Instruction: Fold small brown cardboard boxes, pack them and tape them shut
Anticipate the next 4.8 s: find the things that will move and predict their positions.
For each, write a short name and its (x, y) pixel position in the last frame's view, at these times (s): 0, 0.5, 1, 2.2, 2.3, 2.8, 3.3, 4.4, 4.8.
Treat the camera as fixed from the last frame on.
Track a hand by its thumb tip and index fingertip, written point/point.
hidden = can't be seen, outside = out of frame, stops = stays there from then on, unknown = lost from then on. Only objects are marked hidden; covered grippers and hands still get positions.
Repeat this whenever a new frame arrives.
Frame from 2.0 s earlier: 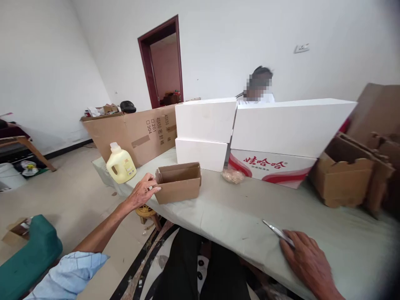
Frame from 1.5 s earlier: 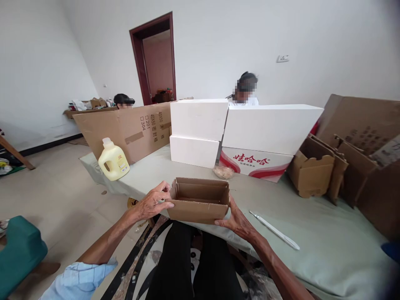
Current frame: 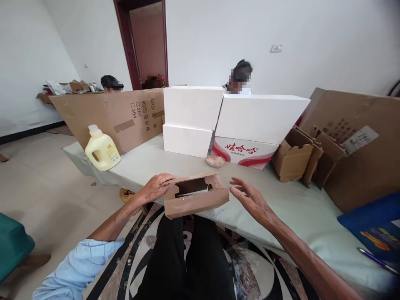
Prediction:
small brown cardboard box: (196, 196) (197, 193) (195, 195) (185, 189) (186, 189) (186, 189) (186, 190) (189, 188) (191, 188)
left hand: (176, 182)/(178, 184) (176, 209)/(179, 180) (175, 213)/(181, 183) (161, 195)/(172, 176) (161, 194)/(172, 176) (159, 195)/(172, 177) (158, 194)/(171, 178) (165, 196)/(172, 176) (170, 193)/(173, 173)
right hand: (228, 186)/(225, 181) (216, 188)/(219, 184) (212, 189)/(216, 170) (233, 157)/(231, 159) (229, 155)/(227, 157) (218, 162)/(216, 164) unknown

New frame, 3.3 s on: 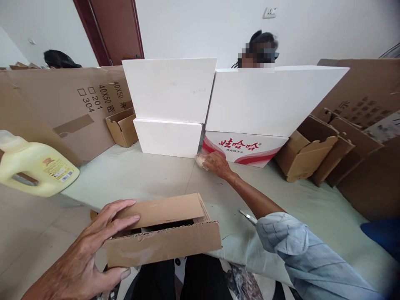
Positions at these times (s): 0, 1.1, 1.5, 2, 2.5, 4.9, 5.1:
small brown cardboard box: (164, 231) (167, 229) (168, 236) (164, 254) (164, 257) (166, 255) (167, 255)
left hand: (116, 249)/(136, 216) (125, 253)/(138, 212) (133, 250)/(140, 206) (98, 252)/(127, 225) (133, 253)/(144, 226) (107, 296)/(109, 222) outside/(106, 225)

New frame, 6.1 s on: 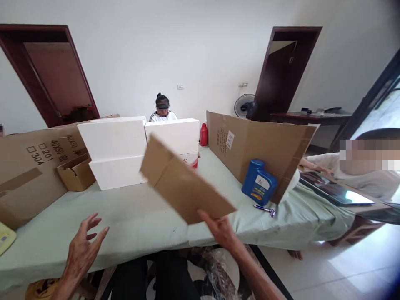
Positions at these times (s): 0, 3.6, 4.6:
small brown cardboard box: (184, 183) (197, 163) (197, 163)
small brown cardboard box: (76, 173) (127, 229) (139, 226)
left hand: (108, 226)/(98, 214) (87, 251)/(88, 262) (111, 270)/(113, 234)
right hand: (199, 210)/(197, 201) (147, 235)/(150, 200) (157, 208)/(156, 213)

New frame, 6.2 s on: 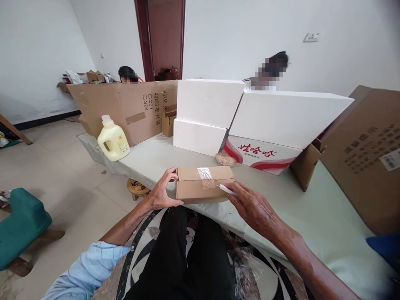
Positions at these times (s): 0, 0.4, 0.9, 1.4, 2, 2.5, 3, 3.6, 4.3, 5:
white utility knife: (230, 191) (216, 184) (209, 182) (209, 180) (202, 183) (200, 181) (212, 180) (241, 178) (267, 218) (267, 218)
left hand: (181, 203)/(178, 181) (182, 203)/(179, 180) (182, 203)/(180, 178) (181, 203)/(179, 178) (182, 203)/(181, 178) (182, 203)/(180, 179) (180, 203)/(180, 179) (178, 201)/(178, 179) (172, 197)/(183, 175) (197, 178)/(196, 182)
right hand: (227, 192)/(220, 186) (220, 184)/(218, 187) (220, 179)/(220, 186) (218, 177)/(219, 183) (206, 182)/(208, 185) (213, 180)/(210, 185) (233, 179)/(226, 185) (245, 177)/(245, 181) (225, 189)/(223, 175) (216, 181)/(212, 181)

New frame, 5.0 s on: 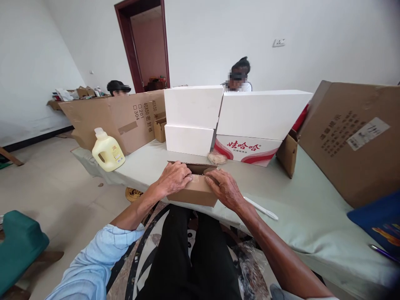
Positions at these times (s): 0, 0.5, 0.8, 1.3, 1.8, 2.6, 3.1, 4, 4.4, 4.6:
small brown cardboard box: (193, 185) (193, 185) (193, 186) (191, 188) (184, 197) (182, 211) (182, 212) stops
strip of clear tape: hidden (194, 179) (193, 180) (189, 180) (170, 171) (172, 190) (176, 196) hidden hidden hidden
left hand: (190, 176)/(189, 181) (190, 173)/(193, 177) (191, 174)/(192, 180) (190, 180)/(189, 185) (171, 170)/(169, 173) (173, 189)/(171, 194) (179, 198)/(176, 200) (184, 213)/(183, 209) (184, 214)/(184, 218) (183, 211)/(185, 220)
right hand: (207, 177)/(203, 178) (206, 177)/(203, 178) (205, 177)/(202, 179) (204, 177)/(201, 180) (204, 178)/(205, 195) (201, 201)/(202, 216) (201, 203)/(202, 218) (202, 206)/(202, 221) (201, 210)/(202, 226) (201, 210)/(202, 227)

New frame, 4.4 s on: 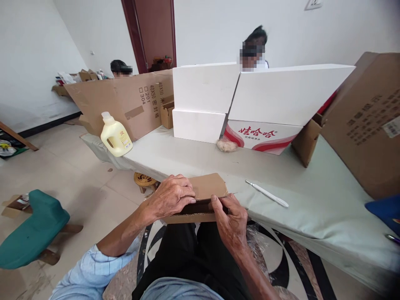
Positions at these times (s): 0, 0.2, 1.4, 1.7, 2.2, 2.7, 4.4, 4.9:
small brown cardboard box: (195, 199) (196, 199) (208, 201) (221, 207) (228, 201) (233, 196) (214, 184) (214, 183)
strip of clear tape: hidden hidden (191, 169) (208, 152) hidden hidden hidden hidden
left hand: (196, 198)/(196, 201) (195, 195)/(196, 204) (194, 159)/(188, 166) (210, 148)/(206, 154) (229, 142)/(229, 146) (229, 152)/(228, 151) (190, 180)/(198, 174) (182, 193)/(198, 175)
right hand: (214, 195)/(214, 210) (214, 195)/(213, 210) (235, 202)/(231, 217) (250, 211)/(244, 218) unknown

